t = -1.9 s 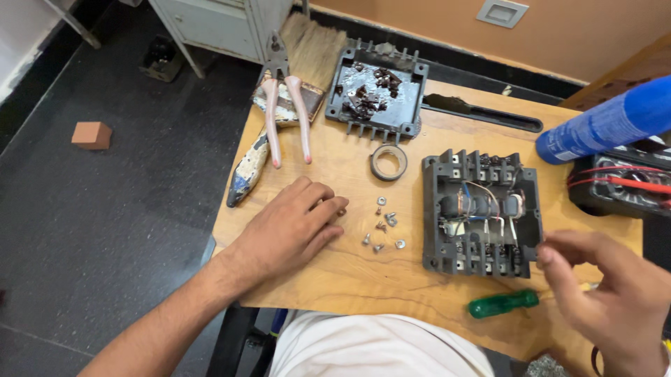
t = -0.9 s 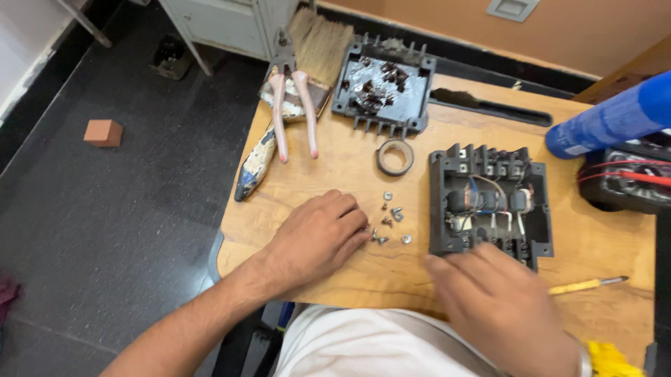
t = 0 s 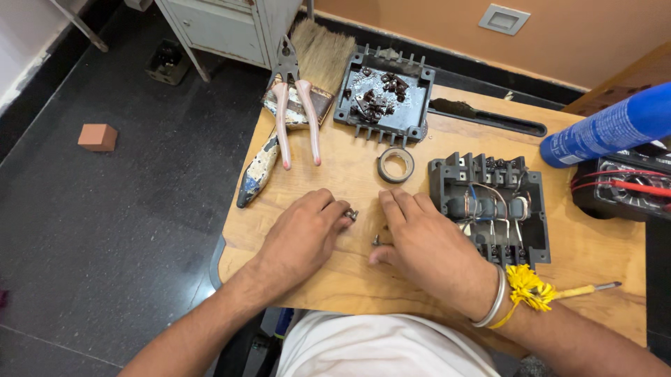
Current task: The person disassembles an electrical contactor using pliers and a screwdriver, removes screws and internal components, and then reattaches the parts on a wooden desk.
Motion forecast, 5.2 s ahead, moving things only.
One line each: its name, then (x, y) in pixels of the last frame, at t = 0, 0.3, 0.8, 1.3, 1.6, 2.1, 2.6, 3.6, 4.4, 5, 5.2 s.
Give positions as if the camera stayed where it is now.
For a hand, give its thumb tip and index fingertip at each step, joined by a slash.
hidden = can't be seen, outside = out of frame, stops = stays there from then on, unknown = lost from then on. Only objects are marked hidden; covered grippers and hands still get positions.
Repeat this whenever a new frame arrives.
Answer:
green-handled screwdriver: (561, 294) (561, 294) (561, 294) (561, 294) (561, 294) (561, 294) (561, 294) (561, 294) (561, 294) (532, 297) (537, 306)
bunch of small screws: (368, 221) (360, 221) (359, 223) (357, 226) (373, 185) (399, 121) (396, 117) hidden hidden hidden hidden
small silver washer: (406, 245) (406, 245) (406, 245) (406, 245) (406, 245) (406, 245) (406, 245) (366, 235) hidden hidden hidden
left hand: (345, 224)/(345, 210) (342, 225)/(347, 213) (344, 226)/(340, 223) (336, 217)/(327, 214) (337, 212)/(327, 209) (339, 213)/(331, 210) (343, 242)/(341, 220) (365, 246)/(361, 231) (428, 113)/(418, 106) (521, 250)/(547, 166) (506, 251)/(538, 204)
right hand: (373, 256)/(387, 189) (376, 248)/(367, 215) (354, 234)/(357, 225) (363, 233)/(359, 227) (422, 102)/(409, 95) (406, 124)/(390, 121) (394, 233)/(373, 214) (418, 117)/(418, 109) (569, 209)/(575, 197) (524, 322)/(501, 285) (531, 324)/(512, 290)

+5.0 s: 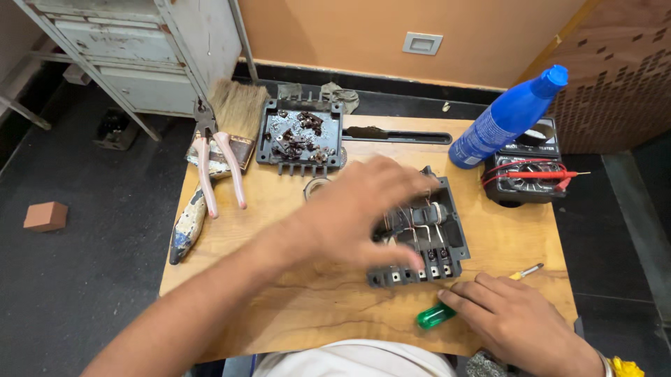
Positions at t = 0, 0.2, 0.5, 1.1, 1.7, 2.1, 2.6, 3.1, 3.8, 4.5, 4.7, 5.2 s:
green-handled screwdriver: (467, 301) (469, 309) (520, 295) (595, 259) (580, 249) (570, 233) (576, 241) (555, 229) (491, 220) (480, 236) (476, 237) (472, 237)
open contactor body with coils: (421, 228) (416, 230) (410, 227) (412, 230) (412, 234) (410, 235) (409, 226) stops
left hand: (419, 262)/(427, 182) (422, 263)/(438, 214) (371, 236)/(395, 216) (382, 242)/(404, 215) (410, 252)/(420, 244) (426, 249)/(422, 247) (424, 245)/(415, 239) (412, 234)/(427, 231) (417, 227)/(422, 214) (413, 233)/(414, 224) stops
right hand: (471, 326)/(443, 293) (476, 327)/(451, 296) (511, 306)/(509, 273) (603, 259)/(629, 233) outside/(653, 266) (666, 225)/(603, 244) outside/(607, 248) outside/(575, 237) (571, 149)/(531, 184) (542, 173)/(518, 218) (534, 181)/(515, 222) (536, 190)/(522, 231)

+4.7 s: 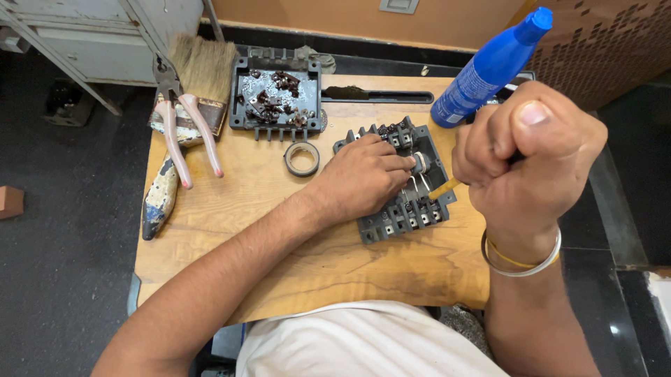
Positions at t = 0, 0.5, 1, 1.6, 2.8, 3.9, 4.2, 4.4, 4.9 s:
pink-handled pliers: (176, 108) (176, 108) (176, 108) (181, 98) (545, 171) (522, 175) (536, 161) (526, 168) (542, 165)
green-handled screwdriver: (472, 174) (467, 176) (547, 183) (462, 239) (455, 238) stops
left hand: (400, 186)/(400, 178) (396, 184)/(397, 177) (383, 176)/(381, 153) (229, 156)/(164, 100) (439, 214)/(395, 95) (394, 242)/(368, 140) stops
right hand: (534, 111)/(509, 161) (534, 122)/(514, 171) (614, 156)/(586, 185) (410, 289)/(410, 270) (527, 161)/(575, 112) (465, 181)/(515, 159) (494, 168)/(550, 128) (496, 187)/(561, 152) (535, 176)/(586, 127)

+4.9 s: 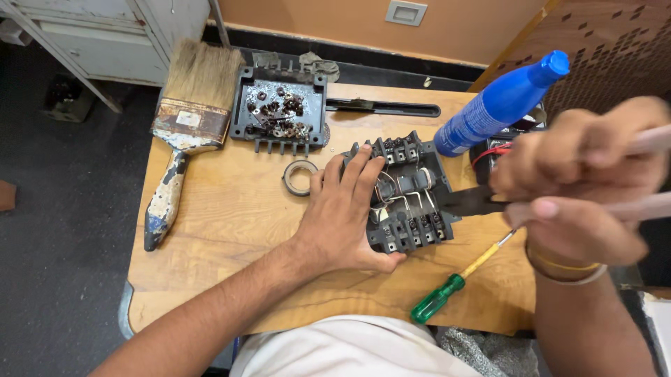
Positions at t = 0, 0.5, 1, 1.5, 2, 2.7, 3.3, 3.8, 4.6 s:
pink-handled pliers: (556, 194) (525, 206) (522, 214) (548, 217) (551, 213) (564, 219) (322, 245) (245, 242) (275, 220)
green-handled screwdriver: (460, 279) (460, 279) (460, 279) (460, 279) (460, 279) (460, 279) (469, 287) (504, 286) (551, 188)
left hand: (395, 259)/(375, 157) (393, 261)/(375, 159) (392, 256)/(374, 159) (393, 260)/(376, 159) (396, 259)/(377, 157) (417, 246)/(417, 213) (320, 274)/(311, 235) (233, 250)/(259, 225) (300, 275)/(332, 232)
right hand: (547, 202)/(600, 158) (490, 222)/(530, 189) (469, 230)/(514, 199) (529, 230)/(583, 190) (569, 226)/(629, 203) (607, 208)/(613, 167) (443, 319)/(442, 256) (490, 306)/(482, 286) outside/(559, 209)

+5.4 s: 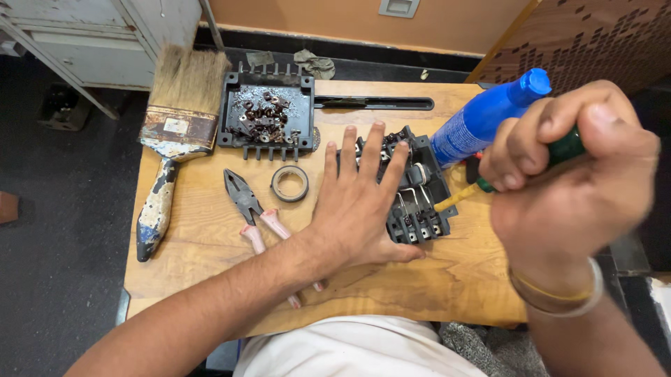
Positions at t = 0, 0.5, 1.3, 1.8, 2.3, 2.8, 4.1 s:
pink-handled pliers: (262, 227) (262, 227) (262, 227) (262, 227) (262, 227) (252, 226) (363, 227)
green-handled screwdriver: (498, 178) (471, 185) (475, 186) (496, 176) (523, 288) (436, 260) (451, 255)
left hand: (415, 255)/(398, 143) (411, 246)/(394, 147) (408, 244)/(393, 149) (410, 245)/(392, 150) (309, 278)/(326, 222) (293, 281)/(303, 254) (368, 249)/(351, 211)
right hand: (592, 117)/(548, 150) (548, 100)/(516, 160) (571, 116)/(549, 175) (611, 110)/(573, 162) (509, 309)/(514, 296) (376, 306)/(375, 289) (419, 305)/(406, 262)

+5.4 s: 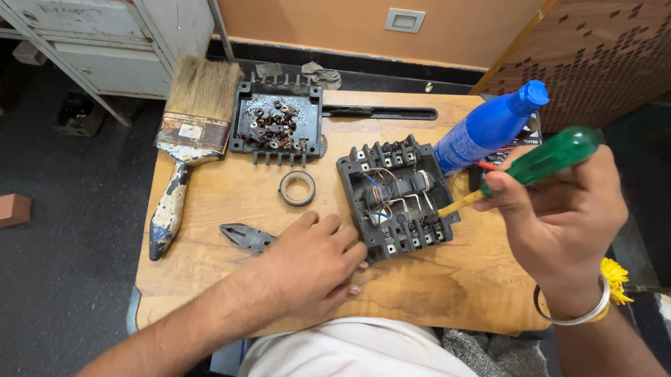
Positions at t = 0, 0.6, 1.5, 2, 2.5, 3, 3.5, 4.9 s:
pink-handled pliers: (273, 248) (307, 258) (424, 320) (635, 142) (622, 171) (625, 185) (628, 199) (465, 285)
green-handled screwdriver: (498, 185) (506, 144) (506, 162) (530, 163) (510, 168) (514, 162) (498, 147) (464, 134)
left hand: (351, 291)/(345, 259) (548, 161)/(518, 154) (547, 183)/(501, 198) (577, 173)/(562, 182) (555, 174)/(521, 197) (552, 169)/(534, 187) (545, 150)/(504, 173) (504, 121)/(479, 142)
right hand: (496, 177)/(538, 159) (467, 217)/(503, 223) (478, 340)/(422, 302) (637, 183)/(647, 96) (662, 185)/outside (638, 189)/(670, 142) (605, 227)/(619, 188) (466, 306)/(453, 265)

